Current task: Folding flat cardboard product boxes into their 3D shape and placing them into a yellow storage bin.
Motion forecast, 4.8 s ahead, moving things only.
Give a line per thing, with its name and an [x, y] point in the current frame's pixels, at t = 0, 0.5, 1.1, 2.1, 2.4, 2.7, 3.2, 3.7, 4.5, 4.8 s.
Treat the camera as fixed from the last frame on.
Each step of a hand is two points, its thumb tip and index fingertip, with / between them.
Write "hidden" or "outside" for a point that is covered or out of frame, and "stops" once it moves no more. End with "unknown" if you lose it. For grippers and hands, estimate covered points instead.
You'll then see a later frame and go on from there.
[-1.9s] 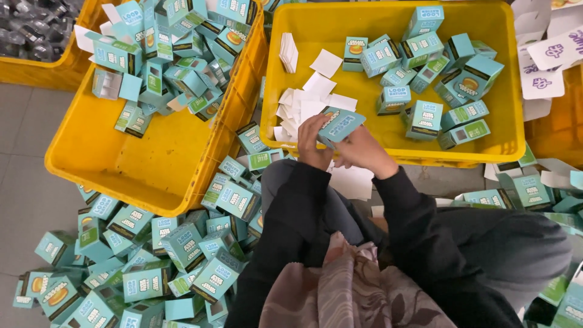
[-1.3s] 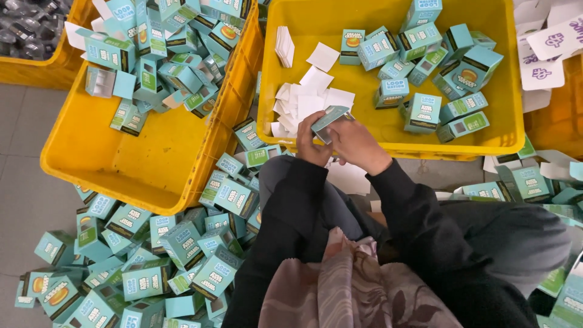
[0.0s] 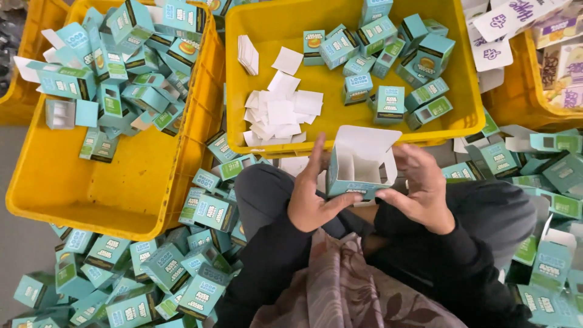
teal cardboard product box: [359, 170] [366, 190] [371, 184] [362, 176] [364, 181] [354, 174] [356, 175] [354, 173] [347, 171] [352, 174]
left hand: [361, 198]/[325, 140] [369, 204]/[354, 173] [387, 207]/[352, 159] [379, 196]/[343, 151] [376, 204]/[351, 159] [367, 196]/[334, 149] [367, 195]/[323, 143] [370, 192]/[321, 137] [371, 189]/[317, 134] [376, 189]/[332, 149]
right hand: [379, 193]/[400, 145] [382, 183]/[376, 180] [382, 168]/[385, 174] [370, 175]/[383, 153] [379, 159]/[385, 153] [369, 185]/[354, 164] [367, 169]/[359, 149] [371, 164]/[359, 152] [359, 177]/[358, 156] [362, 177]/[359, 164]

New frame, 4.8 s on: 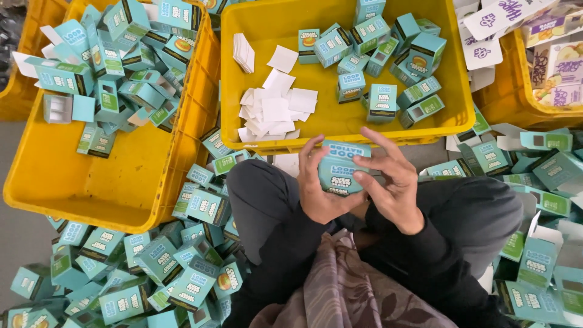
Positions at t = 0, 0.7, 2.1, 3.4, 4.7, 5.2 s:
teal cardboard product box: [343, 167] [336, 167] [325, 78] stops
teal cardboard product box: hidden hidden [486, 155] [471, 113] [221, 136] [227, 134]
left hand: [369, 184]/[325, 143] [357, 180]/[321, 144] [338, 165]/[329, 148] [360, 164]/[345, 137] [222, 132]/[203, 131] [225, 135]/[205, 133]
right hand: [355, 171]/[352, 158] [343, 157]/[342, 147] [483, 163]/[505, 147] [474, 141]/[486, 103] [310, 110]/[311, 101] [304, 111]/[308, 112]

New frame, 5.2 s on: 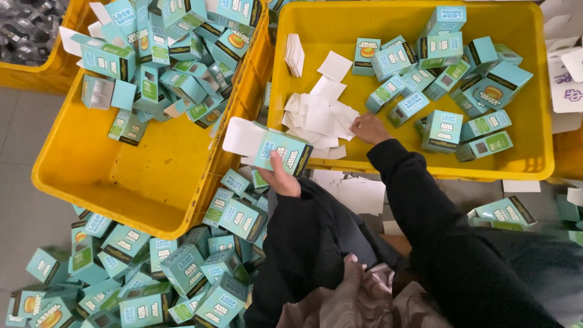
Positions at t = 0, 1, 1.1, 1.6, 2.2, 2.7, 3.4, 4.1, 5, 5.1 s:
teal cardboard product box: [278, 151] [326, 145] [327, 147] [320, 149] [318, 148] [317, 149] [359, 171] [394, 214] [388, 200] [387, 199]
white cardboard insert: [344, 120] [333, 146] [334, 146] hidden hidden hidden hidden hidden hidden hidden
left hand: [277, 153]/[255, 147] [336, 161]/[312, 137] [338, 162]/[313, 137] [337, 159]/[311, 134] [337, 159]/[311, 134] [337, 160]/[311, 135] [363, 178]/[342, 150] [400, 218]/[393, 193] [401, 226]/[365, 172] [401, 226]/[363, 172]
right hand: [351, 128]/[354, 129] [353, 149]/[332, 143] [351, 150]/[331, 143] [331, 153]/[318, 136] [323, 142]/[320, 141] [325, 143]/[320, 147] [380, 180]/[390, 147] [420, 214]/[430, 189] [407, 201]/[400, 185] [406, 203]/[398, 188]

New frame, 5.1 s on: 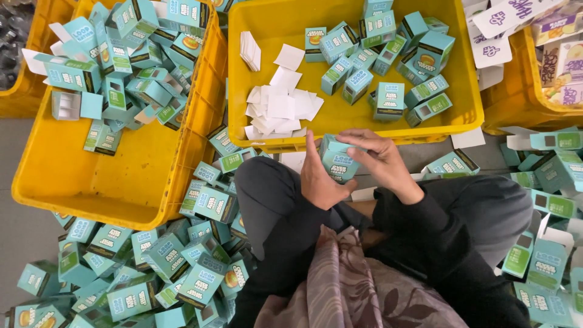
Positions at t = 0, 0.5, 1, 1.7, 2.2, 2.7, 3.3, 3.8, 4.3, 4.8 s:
teal cardboard product box: [340, 159] [338, 159] [342, 161] [367, 43] [365, 23] stops
teal cardboard product box: hidden hidden hidden hidden hidden hidden [442, 114] [256, 109] [243, 115] [289, 122]
left hand: [353, 179]/[310, 133] [358, 177]/[301, 130] [358, 175]/[331, 148] [347, 175]/[288, 136] [335, 173]/[289, 137] [334, 170]/[297, 136] [374, 157]/[355, 116] [275, 120]/[241, 109] [265, 118]/[236, 119] [292, 128]/[284, 117]
right hand: [347, 152]/[339, 139] [342, 160]/[331, 139] [343, 166]/[338, 155] [432, 93]/[433, 84] [482, 139]/[488, 125] [470, 131]/[483, 120] [450, 148]/[448, 105] [321, 109]/[321, 92] [289, 121]/[288, 96] [312, 116]/[305, 104]

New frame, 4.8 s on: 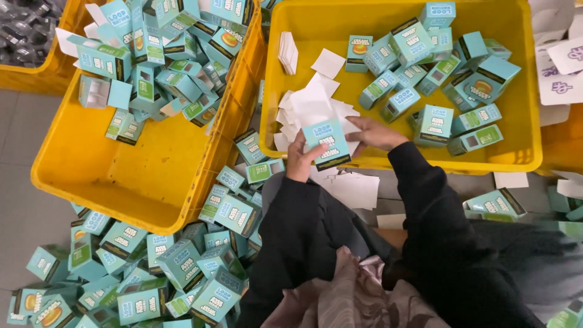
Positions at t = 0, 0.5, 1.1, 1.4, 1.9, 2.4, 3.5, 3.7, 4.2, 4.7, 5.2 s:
teal cardboard product box: [324, 140] [329, 148] [343, 155] [349, 164] [336, 148] [339, 148] [340, 151] [345, 156] [340, 130] [335, 141] [326, 135]
white cardboard insert: [349, 123] [352, 123] [353, 125] [353, 127] [354, 130] [366, 127] [364, 130] [370, 130] [394, 126] [356, 144] hidden
left hand: [327, 147]/[319, 134] [330, 154]/[326, 145] [345, 165]/[340, 154] [347, 172]/[344, 160] [335, 152]/[335, 147] [341, 154]/[336, 143] [338, 154]/[339, 147] [339, 158]/[341, 149] [346, 151]/[329, 128] [345, 153]/[334, 129] [339, 147]/[321, 129]
right hand: [347, 135]/[340, 121] [351, 129]/[348, 132] [347, 133]/[348, 133] [360, 123]/[356, 124] [366, 124]/[350, 119] [376, 120]/[372, 113] [364, 152]/[362, 108] [365, 145]/[363, 111] [383, 144]/[406, 111] [353, 154]/[349, 131] [333, 145]/[332, 142]

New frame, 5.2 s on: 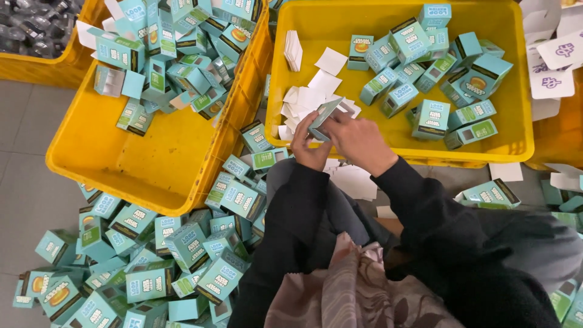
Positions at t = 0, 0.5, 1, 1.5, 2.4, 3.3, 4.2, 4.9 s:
teal cardboard product box: [323, 121] [326, 122] [329, 123] [364, 148] [387, 185] [381, 155] [376, 155] [374, 155]
left hand: [336, 134]/[319, 116] [336, 134]/[318, 115] [336, 136]/[324, 117] [375, 160]/[363, 142] [388, 184]/[378, 163] [401, 179]/[373, 126] [384, 177]/[346, 122] [384, 177]/[342, 120]
right hand: [329, 129]/[329, 127] [332, 128]/[328, 130] [333, 128]/[336, 135] [377, 150]/[387, 121] [402, 155]/[400, 173] [394, 152]/[404, 139] [388, 149]/[384, 130] [388, 144]/[378, 133]

